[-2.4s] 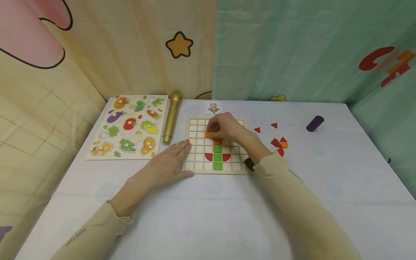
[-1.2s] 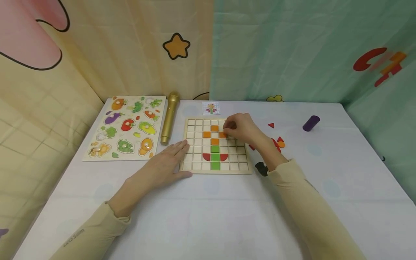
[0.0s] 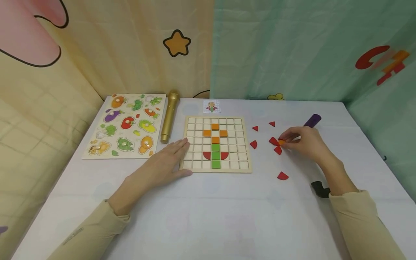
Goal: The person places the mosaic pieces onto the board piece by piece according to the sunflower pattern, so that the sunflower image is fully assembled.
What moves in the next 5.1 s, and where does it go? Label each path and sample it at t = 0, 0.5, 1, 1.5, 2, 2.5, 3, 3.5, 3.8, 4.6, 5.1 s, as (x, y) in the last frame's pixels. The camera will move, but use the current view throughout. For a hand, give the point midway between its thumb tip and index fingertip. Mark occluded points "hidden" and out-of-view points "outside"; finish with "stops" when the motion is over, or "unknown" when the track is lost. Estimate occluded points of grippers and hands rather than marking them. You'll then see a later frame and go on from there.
orange round tile: (281, 142) (280, 144) (278, 140) (246, 132) (220, 131) (215, 133) stops
red triangle tile: (272, 123) (272, 123) (272, 123) (272, 123) (272, 123) (272, 123) (272, 123) hidden hidden (265, 124) (234, 123)
right hand: (280, 143) (280, 146) (276, 142) (245, 134) (218, 133) (213, 133) (215, 132) (239, 121) (263, 117) (264, 123) (233, 124)

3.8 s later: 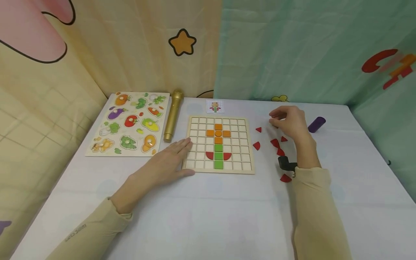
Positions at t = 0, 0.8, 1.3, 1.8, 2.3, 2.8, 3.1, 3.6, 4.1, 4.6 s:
red triangle tile: hidden (269, 125) (237, 123) (228, 125) (226, 127) stops
red triangle tile: (259, 129) (259, 129) (259, 129) (259, 129) (259, 129) (259, 129) (258, 129) (255, 128) (236, 123) (213, 123)
right hand: (267, 118) (268, 124) (236, 124) (226, 126) (224, 126) (246, 119) (257, 128) (255, 128) (236, 125) (212, 124)

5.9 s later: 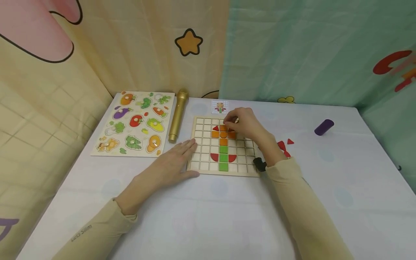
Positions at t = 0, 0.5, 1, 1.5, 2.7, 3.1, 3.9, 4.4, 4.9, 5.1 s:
red quarter-circle tile: (262, 148) (262, 148) (263, 147) (262, 142) (240, 149) stops
red triangle tile: (290, 142) (290, 142) (290, 142) (290, 142) (290, 142) (290, 142) (291, 139) (291, 138) (274, 135) (263, 137)
right hand: (223, 124) (253, 137) (260, 148) (259, 144) (235, 153) (236, 152) (279, 137) (287, 142) (271, 137) (259, 139)

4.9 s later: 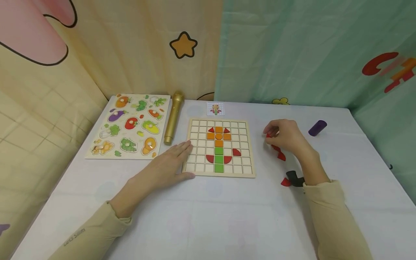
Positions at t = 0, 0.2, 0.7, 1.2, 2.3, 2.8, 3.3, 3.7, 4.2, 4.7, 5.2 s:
red triangle tile: (268, 136) (257, 138) (234, 143) (226, 143) stops
red triangle tile: hidden hidden hidden hidden hidden hidden (276, 149) (274, 146) (257, 135) (229, 138) (220, 141)
red quarter-circle tile: (276, 147) (276, 147) (276, 147) (276, 147) (276, 147) (275, 145) (269, 142) stops
right hand: (266, 138) (254, 140) (231, 145) (225, 143) (252, 133) (278, 147) (275, 148) (275, 147) (258, 136) (228, 140) (210, 143)

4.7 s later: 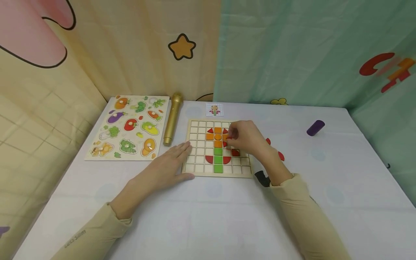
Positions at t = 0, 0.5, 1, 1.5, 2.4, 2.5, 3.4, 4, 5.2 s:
red triangle tile: (228, 139) (219, 141) (210, 143) stops
right hand: (227, 141) (210, 143) (211, 141) (205, 144) (227, 135) (230, 135) (223, 138) (217, 142) (276, 155)

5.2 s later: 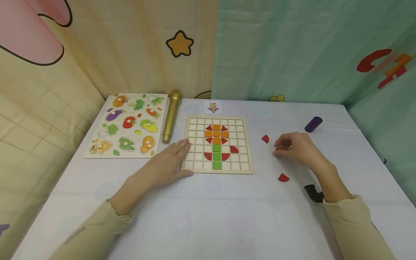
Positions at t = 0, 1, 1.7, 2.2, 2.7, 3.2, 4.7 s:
red quarter-circle tile: (278, 149) (232, 145) (225, 149) (226, 150) (226, 149) (226, 149) hidden
red quarter-circle tile: (265, 139) (265, 139) (265, 139) (265, 139) (265, 137) (264, 136) (221, 141)
right hand: (274, 151) (228, 149) (223, 151) (225, 150) (237, 140) (260, 136) (218, 144)

